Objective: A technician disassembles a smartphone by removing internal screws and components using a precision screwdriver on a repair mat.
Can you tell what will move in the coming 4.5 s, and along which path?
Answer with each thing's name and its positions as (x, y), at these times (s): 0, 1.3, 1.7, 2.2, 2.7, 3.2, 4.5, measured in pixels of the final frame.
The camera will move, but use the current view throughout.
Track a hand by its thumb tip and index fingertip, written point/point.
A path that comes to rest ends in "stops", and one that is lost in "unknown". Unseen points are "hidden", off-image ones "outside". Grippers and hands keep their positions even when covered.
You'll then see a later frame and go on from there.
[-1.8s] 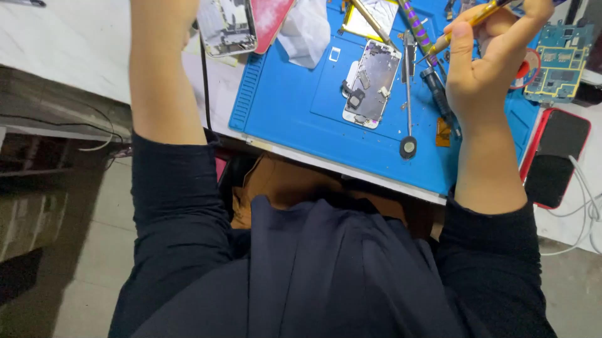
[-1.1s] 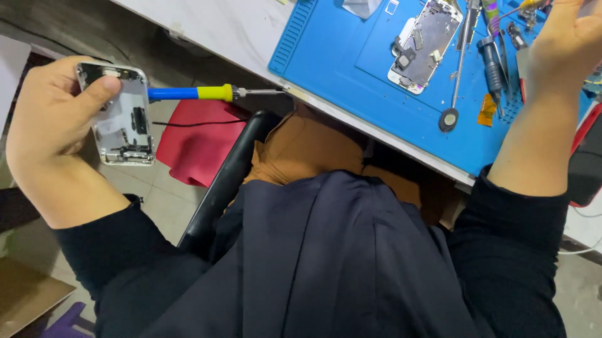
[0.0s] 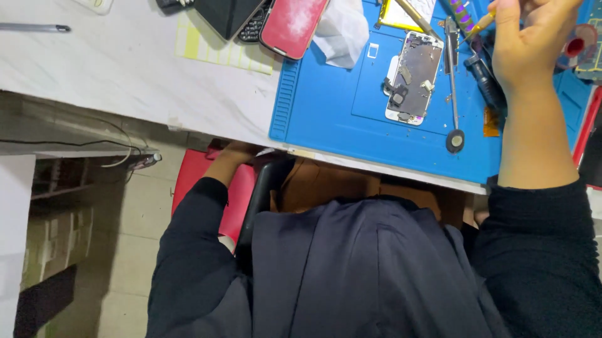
silver phone rear housing: hidden hidden hidden hidden hidden (232, 176) outside
blue and yellow soldering iron: hidden hidden hidden hidden hidden (246, 167) outside
gold precision screwdriver: (485, 22) outside outside outside outside (535, 12) (562, 19)
left hand: (255, 129)/(254, 118) (251, 140)/(252, 131) (252, 137)/(255, 129) (249, 142)/(251, 135) (257, 142)/(260, 135) (231, 179)/(235, 172) outside
right hand: outside outside outside outside outside (519, 17)/outside (532, 37)/outside

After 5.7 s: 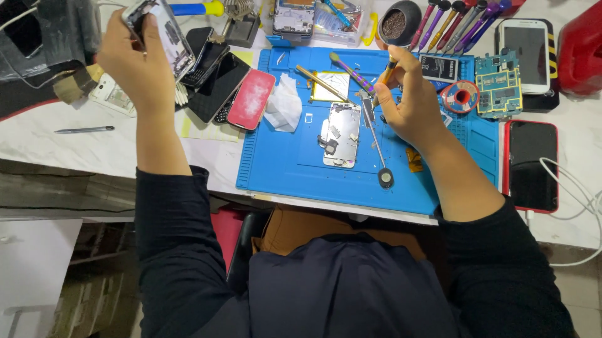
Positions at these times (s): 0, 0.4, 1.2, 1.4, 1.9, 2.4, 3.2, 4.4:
silver phone rear housing: (165, 39) (216, 34) (354, 75) (349, 88) (352, 91) (356, 94) (354, 94) (352, 88)
blue and yellow soldering iron: (199, 8) (239, 8) (224, 11) (224, 11) hidden hidden hidden hidden
gold precision screwdriver: (386, 75) (387, 75) (436, 47) (445, 47) (423, 55) (398, 61) (394, 60) (388, 59)
left hand: (146, 15)/(147, 28) (211, 25)/(207, 16) (358, 46)/(364, 33) (355, 59)/(359, 52) (358, 63)/(362, 60) (362, 68)/(364, 69) (360, 66)/(361, 75) (354, 61)/(355, 71)
right hand: (378, 87)/(390, 52) (378, 88)/(391, 54) (427, 49)/(469, 18) (445, 42)/(488, 19) (426, 55)/(451, 26) (392, 74)/(373, 65) (390, 77)/(370, 64) (382, 78)/(368, 61)

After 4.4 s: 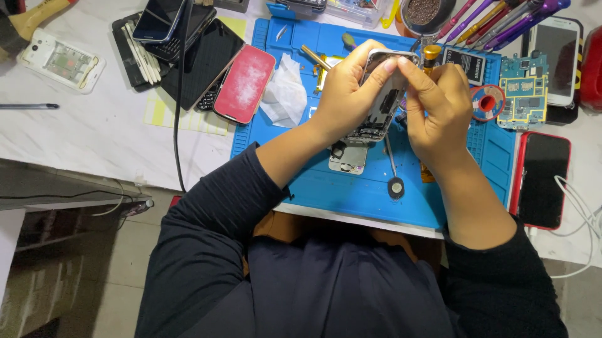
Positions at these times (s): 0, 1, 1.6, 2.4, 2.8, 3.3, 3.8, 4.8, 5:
silver phone rear housing: (383, 96) (382, 95) (380, 93) (382, 87) (383, 84) (385, 81) (383, 81) (383, 100) (384, 100)
gold precision screwdriver: (429, 62) (425, 62) (420, 61) (425, 63) (425, 63) (425, 63) (420, 65) (475, 106) (458, 105)
right hand: (415, 83)/(405, 62) (411, 85)/(405, 60) (407, 86)/(402, 58) (409, 90)/(405, 64) (409, 91)/(407, 64) (407, 95)/(407, 65) (401, 95)/(403, 64) (470, 105)/(483, 99) (462, 118)/(479, 109)

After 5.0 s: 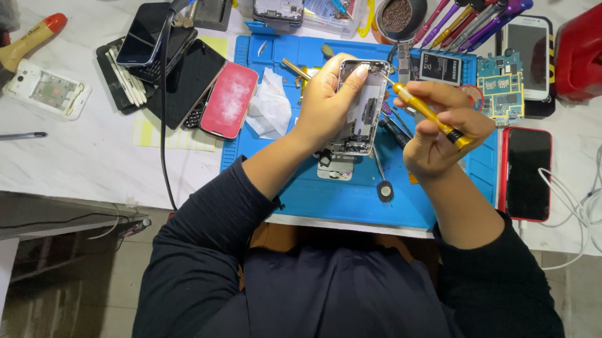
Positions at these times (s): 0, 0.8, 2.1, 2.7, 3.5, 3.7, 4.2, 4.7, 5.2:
gold precision screwdriver: (426, 111) (418, 97) (436, 90) (440, 90) stops
right hand: (430, 123)/(446, 113) (400, 93)/(425, 86) (411, 79)/(418, 77) (414, 78)/(420, 76) stops

